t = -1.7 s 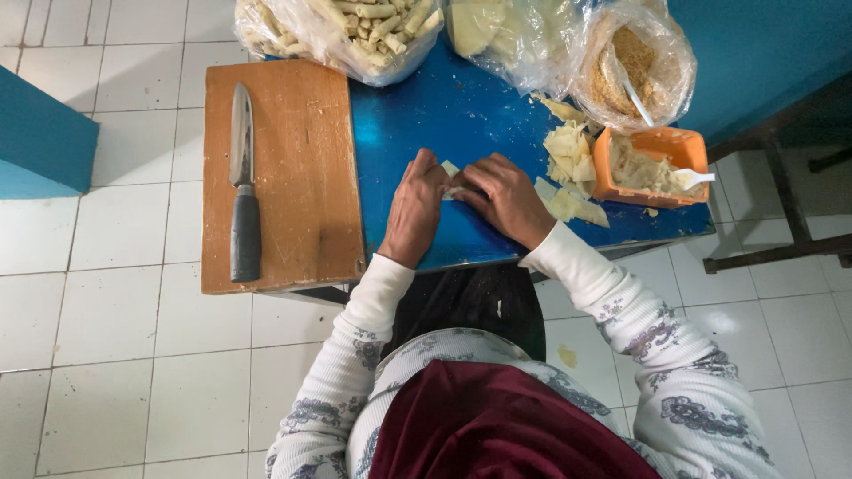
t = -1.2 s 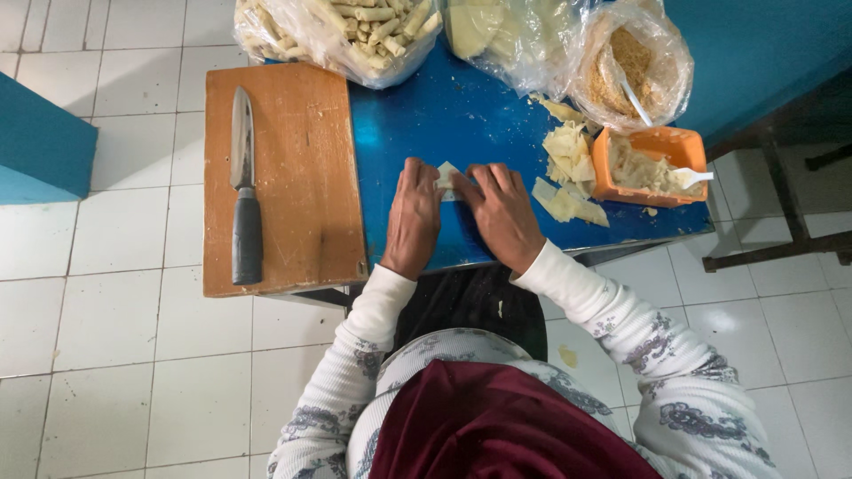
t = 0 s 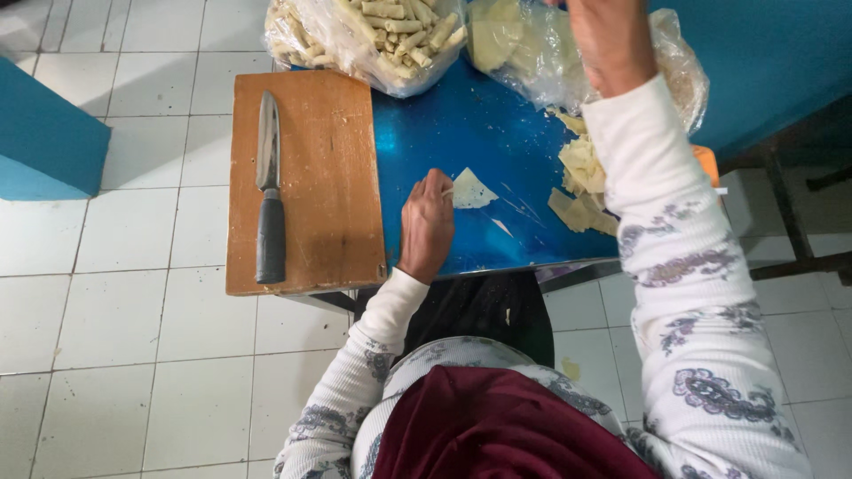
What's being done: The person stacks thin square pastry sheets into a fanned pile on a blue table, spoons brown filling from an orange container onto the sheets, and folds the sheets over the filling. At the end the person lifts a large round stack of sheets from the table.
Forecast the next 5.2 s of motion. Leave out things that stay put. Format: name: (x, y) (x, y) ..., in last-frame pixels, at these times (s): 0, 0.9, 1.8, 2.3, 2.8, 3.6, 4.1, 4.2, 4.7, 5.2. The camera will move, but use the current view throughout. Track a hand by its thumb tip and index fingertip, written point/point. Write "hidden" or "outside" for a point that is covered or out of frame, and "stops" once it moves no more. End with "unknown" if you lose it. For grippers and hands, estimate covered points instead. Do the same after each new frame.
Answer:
thin pastry wrapper piece: (470, 192) (470, 192) (470, 192) (476, 214) (474, 213) (468, 211) stops
white plastic filling spoon: hidden (656, 96) (606, 130) (492, 207) (489, 212) (653, 113) (624, 117) (571, 139) (491, 204) (499, 210)
left hand: (446, 190)/(445, 187) (443, 219)/(440, 192) (438, 222)/(433, 186) (444, 220)/(432, 185) (447, 215)/(437, 184) (454, 230)/(444, 192) (446, 222)/(434, 187) (445, 222)/(433, 188) (445, 221)/(432, 188) (453, 218)/(440, 187)

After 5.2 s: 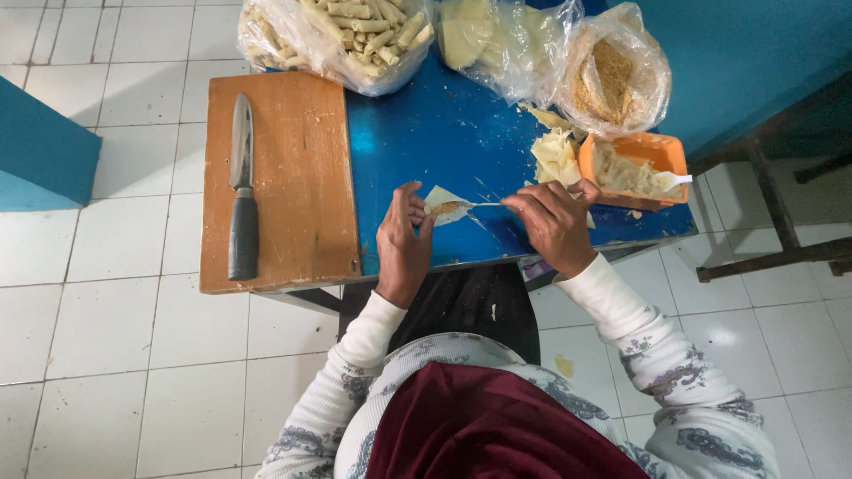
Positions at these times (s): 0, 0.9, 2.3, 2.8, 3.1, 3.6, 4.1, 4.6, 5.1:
thin pastry wrapper piece: (446, 206) (446, 206) (440, 199) (438, 202) (439, 199) (434, 194) (432, 188) (446, 167) hidden
white plastic filling spoon: (475, 205) (620, 110) stops
left hand: (433, 215)/(418, 184) (440, 224)/(429, 196) (433, 204)/(436, 201) (439, 214)/(436, 204) (438, 204)/(432, 200) (432, 202)/(429, 192) (422, 195)/(424, 182) (413, 204)/(417, 185) (427, 206)/(428, 192)
right hand: (515, 202)/(509, 200) (475, 209)/(474, 199) (448, 196)/(450, 195) (448, 209)/(447, 199) (445, 208)/(449, 200) (445, 199)/(443, 192) (455, 198)/(439, 184) (455, 172)/(448, 158) outside

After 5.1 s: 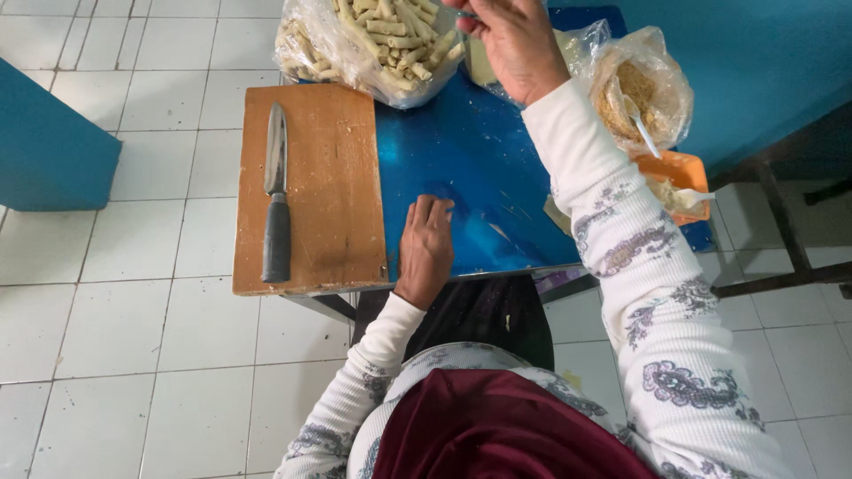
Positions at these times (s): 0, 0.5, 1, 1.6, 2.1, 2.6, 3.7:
clear plastic bag of pastry sheets: (566, 56) (566, 56) (532, 62) (529, 60) (523, 74) (523, 75) (559, 137)
left hand: (448, 216)/(448, 203) (509, 218)/(501, 184) (480, 236)/(484, 218) (482, 238)/(484, 224) (488, 247)/(489, 229) (492, 253)/(493, 234) (478, 224)/(457, 173)
right hand: outside (513, 194)/(530, 194) (573, 85)/(569, 76) (579, 21)/outside (550, 15)/(537, 10) (535, 64)/(535, 55) unknown

